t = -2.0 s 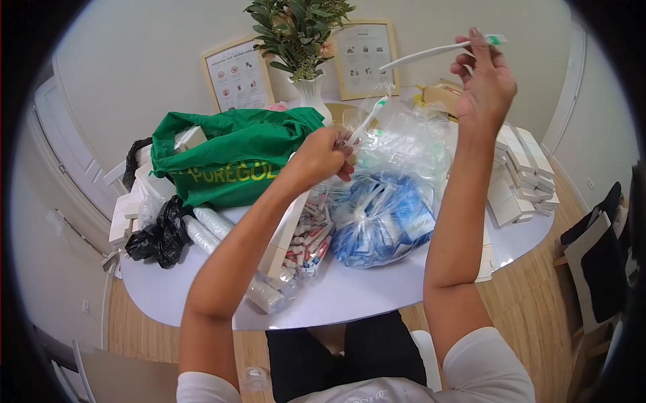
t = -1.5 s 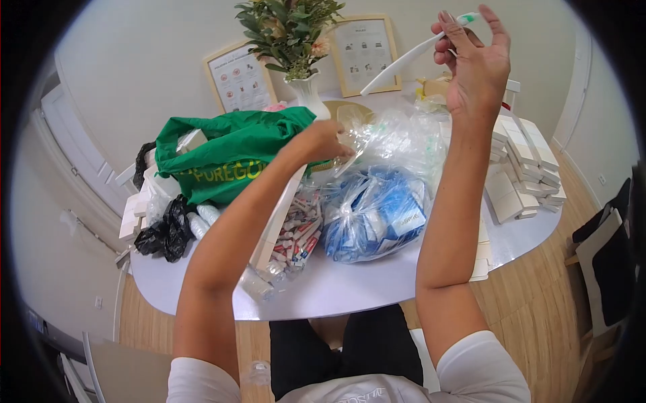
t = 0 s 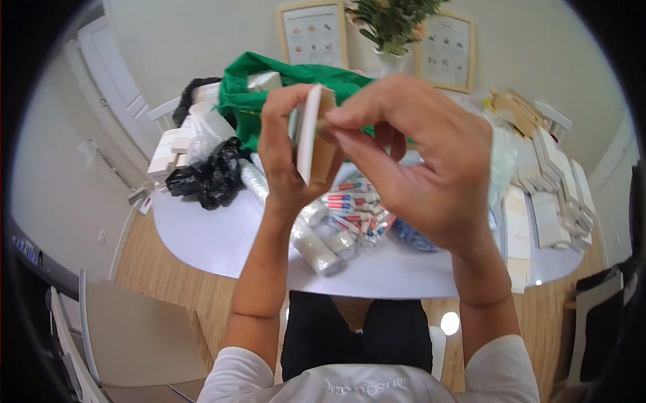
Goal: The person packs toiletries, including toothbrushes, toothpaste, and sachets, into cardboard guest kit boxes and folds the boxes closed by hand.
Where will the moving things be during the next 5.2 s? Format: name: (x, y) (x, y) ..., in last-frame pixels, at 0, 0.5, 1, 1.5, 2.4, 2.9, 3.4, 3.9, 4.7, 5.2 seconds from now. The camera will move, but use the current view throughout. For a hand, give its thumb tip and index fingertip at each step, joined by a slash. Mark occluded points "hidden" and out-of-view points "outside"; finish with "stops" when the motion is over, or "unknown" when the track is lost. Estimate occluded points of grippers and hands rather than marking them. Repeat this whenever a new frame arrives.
cream guest kit box: (318, 136) (343, 135) (365, 145) (348, 132) (351, 131) (368, 144) (349, 148) (337, 139) (323, 119) (326, 129)
blue sachet: hidden hidden hidden hidden (449, 174) (482, 120) (360, 105) (333, 133) hidden hidden
left hand: (353, 131)/(313, 93) (367, 141)/(345, 103) (381, 151)/(370, 115) (370, 140)/(354, 105) (375, 145)/(361, 107) (388, 166)/(384, 131) (380, 179)/(372, 132) (373, 171)/(364, 123) (354, 141)/(343, 106) (354, 147)/(345, 113)
right hand: (351, 133)/(348, 120) (458, 190)/(447, 188) (447, 198)/(448, 189) (451, 189)/(447, 181) (463, 198)/(452, 177) (471, 140)/(480, 114) (366, 115)/(364, 105) (364, 125)/(344, 112) (362, 118)/(355, 113) (402, 163)/(399, 162)

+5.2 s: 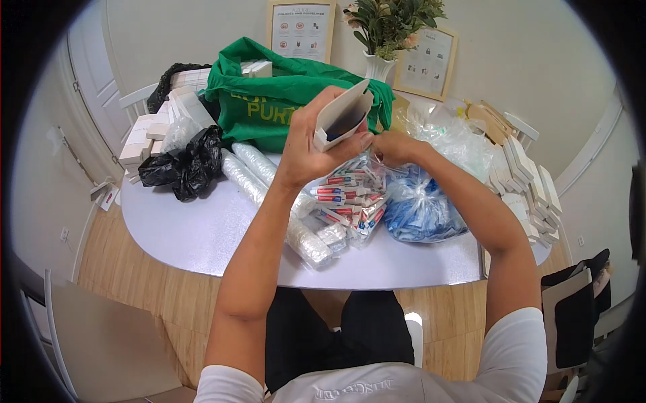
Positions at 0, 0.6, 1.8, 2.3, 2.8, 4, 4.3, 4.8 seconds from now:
cream guest kit box: (343, 117) (349, 129) (335, 106) (340, 108) (349, 111) (356, 133) (368, 152) (413, 202)
left hand: (371, 137)/(363, 105) (372, 138)/(368, 113) (362, 128)/(350, 92) (366, 130)/(356, 95) (370, 134)/(362, 101) (384, 154)/(380, 111) (339, 126)/(387, 110) (378, 140)/(426, 153)
right hand: (385, 161)/(382, 160) (402, 109)/(391, 102) (329, 225)/(323, 221) (345, 222)/(331, 220) (340, 222)/(327, 221) (382, 135)/(378, 123) (381, 146)/(382, 109) (438, 193)/(450, 161)

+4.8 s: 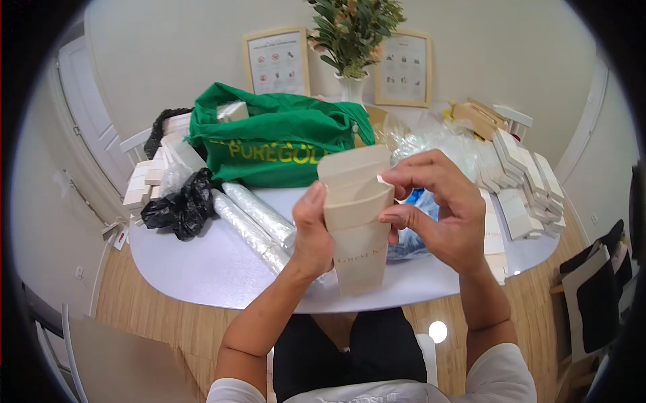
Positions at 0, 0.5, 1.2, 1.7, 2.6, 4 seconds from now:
cream guest kit box: (358, 227) (382, 259) (387, 267) (379, 267) (379, 260) (465, 189)
left hand: (308, 175)/(376, 173) (356, 242)/(382, 225) (328, 223)/(401, 219) (329, 233)/(401, 220) (384, 253)/(366, 220) (410, 207)/(401, 190)
right hand: (386, 214)/(391, 179) (453, 210)/(438, 212) (408, 239)/(395, 226) (408, 241)/(393, 229) (398, 248)/(393, 222) (484, 246)/(484, 224)

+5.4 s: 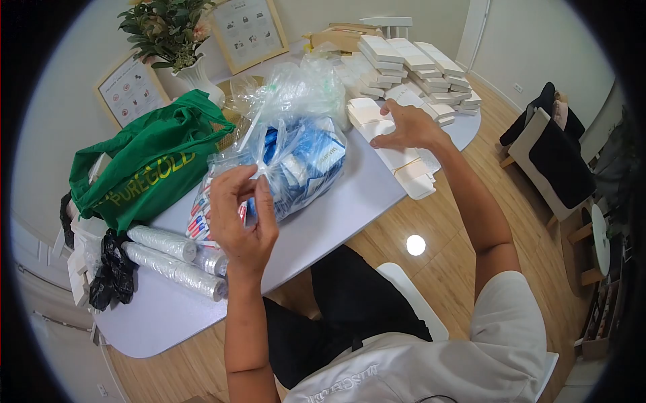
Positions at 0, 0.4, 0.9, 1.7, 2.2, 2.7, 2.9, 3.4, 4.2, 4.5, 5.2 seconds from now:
bundle of flat guest kit boxes: (394, 149) (393, 150) (376, 140) (395, 176) (400, 169) (393, 166) (387, 168) (370, 163) stops
cream guest kit box: hidden hidden hidden (424, 97) (413, 91) (425, 58) (405, 73) (272, 175) (117, 220) (133, 220) (131, 219)
left hand: (259, 181)/(250, 168) (389, 159)/(373, 153) (403, 160)/(388, 134) (400, 168)/(406, 155) (403, 144)/(394, 127) (392, 152)/(384, 140) (379, 150)/(376, 139) (212, 102)/(312, 131) (85, 225)/(123, 173) (110, 199)/(145, 178) (121, 192)/(150, 176)
right hand: (376, 146)/(388, 112) (391, 146)/(394, 120) (397, 142)/(391, 109) (428, 68)/(431, 63) (415, 58)/(418, 43) (446, 33)/(448, 28) (424, 43)/(420, 35) (300, 162)/(274, 185) (183, 222)/(158, 213) (186, 249)/(163, 227) (179, 206)/(153, 182)

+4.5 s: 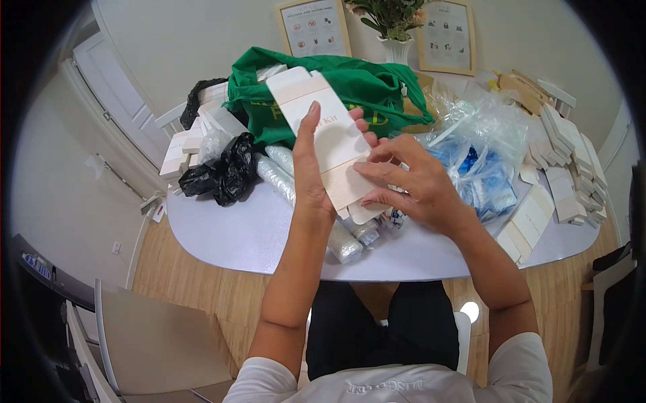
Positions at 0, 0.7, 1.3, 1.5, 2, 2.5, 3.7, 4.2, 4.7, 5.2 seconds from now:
cream guest kit box: (328, 141) (333, 140) (325, 160) (331, 161) (339, 157) (351, 136) (331, 136) (344, 142) (328, 158) (319, 137)
left hand: (313, 106)/(358, 113) (350, 109)/(376, 116) (301, 106)/(331, 106) (318, 107)/(342, 109) (360, 130)/(354, 123) (378, 140)/(376, 120) (347, 117)/(349, 97) (368, 130)/(363, 111) (324, 115)/(328, 109) (322, 114)/(343, 108)
right hand: (371, 203)/(364, 169) (389, 162)/(383, 124) (387, 199)/(370, 140) (361, 203)/(352, 172) (361, 205)/(360, 195) (376, 173)/(369, 167) (367, 187)/(370, 143) (370, 179)/(377, 168) (362, 194)/(360, 178) (374, 191)/(366, 175)

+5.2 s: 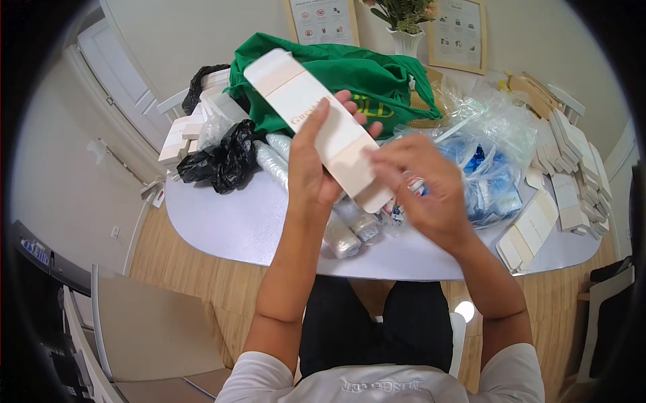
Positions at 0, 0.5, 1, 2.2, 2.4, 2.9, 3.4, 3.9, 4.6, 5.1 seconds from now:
cream guest kit box: (320, 126) (328, 127) (321, 122) (302, 136) (303, 137) (299, 133) (307, 122) (322, 119) (334, 99) (342, 151)
left hand: (325, 102)/(347, 97) (337, 106)/(354, 100) (345, 117)/(355, 103) (339, 128)/(329, 110) (339, 127)/(329, 110) (340, 130)/(336, 106) (327, 119)/(342, 105) (316, 104)/(360, 108) (309, 99)/(365, 108) (340, 112)/(356, 98)
right hand: (376, 185)/(368, 169) (380, 180)/(397, 177) (349, 198)/(385, 157) (383, 158)/(379, 153) (384, 159)/(382, 157) (382, 159)/(385, 155) (377, 163)/(387, 152) (347, 192)/(394, 158) (366, 181)/(378, 135) (453, 110)/(444, 105)

